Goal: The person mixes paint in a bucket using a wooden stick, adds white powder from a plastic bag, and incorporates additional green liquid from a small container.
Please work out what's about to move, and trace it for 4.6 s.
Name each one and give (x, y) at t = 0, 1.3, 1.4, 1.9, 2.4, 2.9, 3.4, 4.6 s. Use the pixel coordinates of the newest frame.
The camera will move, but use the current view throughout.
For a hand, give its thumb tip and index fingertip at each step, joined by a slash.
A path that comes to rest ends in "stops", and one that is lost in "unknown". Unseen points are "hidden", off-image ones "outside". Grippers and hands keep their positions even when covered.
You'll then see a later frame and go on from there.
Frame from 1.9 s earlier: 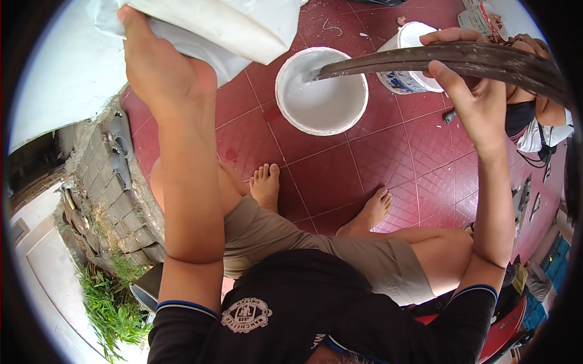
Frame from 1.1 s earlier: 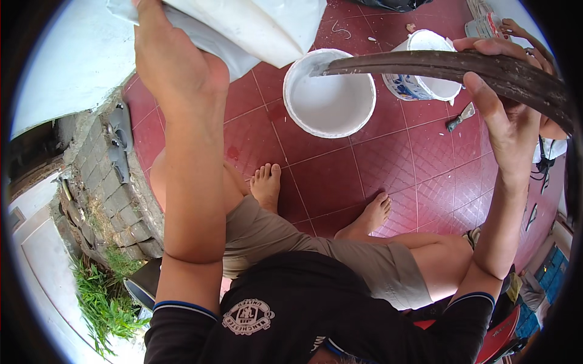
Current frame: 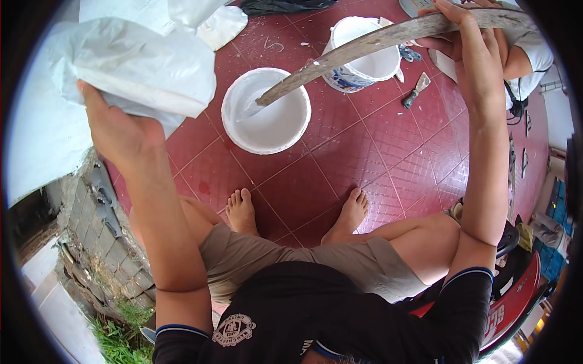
long wooden stick: (387, 36) (440, 87) (431, 97) (399, 102) (355, 96) stops
white plastic bag: (141, 68) (143, 77) (144, 77) (159, 72) (249, 29) (311, 71) (325, 71) (322, 127)
left hand: (85, 82)/(102, 49) (100, 69)/(116, 46) (104, 67)/(116, 46) (117, 64)/(137, 44) (201, 55)/(226, 35) (312, 113)/(295, 86) (352, 149)/(320, 119) (355, 147)/(357, 131)
right hand: (451, 3)/(438, 6) (472, 131)/(466, 129) (460, 134)/(453, 131) (420, 138)/(408, 132) (435, 63)/(377, 9) (275, 103)/(277, 84) (299, 89)/(298, 84) (273, 101)/(280, 114)

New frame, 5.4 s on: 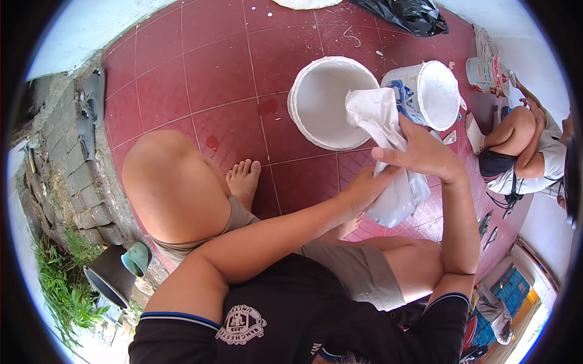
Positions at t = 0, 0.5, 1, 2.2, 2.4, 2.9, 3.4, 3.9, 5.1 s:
left hand: (398, 160)/(401, 170) (378, 144)/(397, 173) (370, 140)/(389, 153) (379, 146)/(404, 173) (378, 142)/(407, 162) (382, 143)/(403, 163) (399, 155)/(405, 165) (400, 159)/(406, 171) (404, 164)/(406, 181)
right hand: (374, 150)/(378, 118) (384, 146)/(382, 116) (379, 135)/(375, 118) (371, 164)/(380, 140) (369, 164)/(377, 137) (369, 162)/(374, 134) (379, 155)/(375, 141) (371, 143)/(368, 134) (369, 131)/(369, 129)

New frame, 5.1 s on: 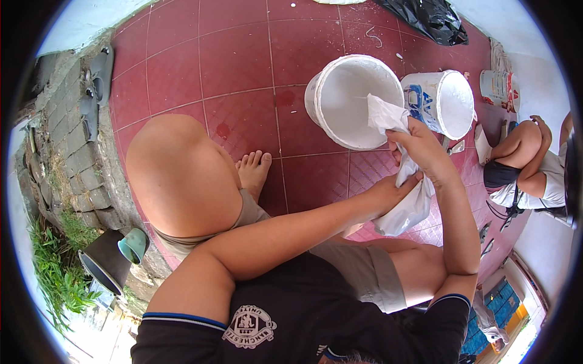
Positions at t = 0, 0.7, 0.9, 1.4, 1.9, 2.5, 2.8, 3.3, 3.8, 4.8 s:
white plastic bag: (405, 167) (406, 169) (408, 171) (409, 173) (409, 177) (409, 177) (411, 177) (408, 178) (408, 179) (399, 184)
left hand: (420, 169)/(418, 186) (422, 172)/(417, 190) (424, 173)/(419, 189) (424, 177)/(419, 193) (424, 179)/(420, 192) (423, 179)/(421, 189) (427, 179)/(420, 195) (422, 181)/(419, 190) (420, 181)/(416, 188) (410, 173)/(403, 187)
right hand: (389, 133)/(388, 131) (382, 128)/(383, 121) (388, 123)/(384, 124) (387, 121)/(388, 117) (384, 116)/(389, 110) (391, 113)/(390, 107) (388, 112)/(390, 112) (387, 110)/(388, 106) (390, 110)/(393, 105) (387, 113)/(386, 102)

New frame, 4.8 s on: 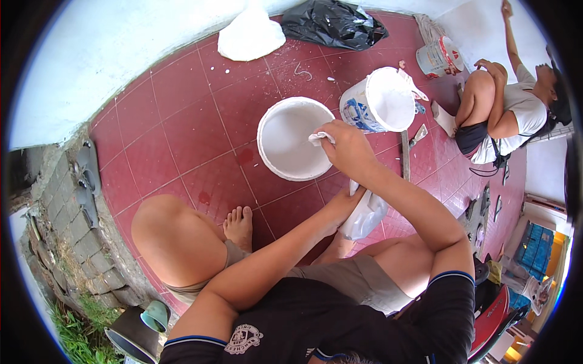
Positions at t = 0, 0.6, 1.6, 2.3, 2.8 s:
white plastic bag: (360, 193) (359, 177) (399, 9) (312, 29) (295, 37)
left hand: (367, 180)/(369, 194) (368, 177)/(365, 187) (308, 6)/(292, 17) (233, 14)/(238, 23) (253, 20)/(255, 25)
right hand: (324, 138)/(320, 130) (337, 129)/(334, 125) outside (334, 9)/(335, 11) (313, 20)/(314, 15)

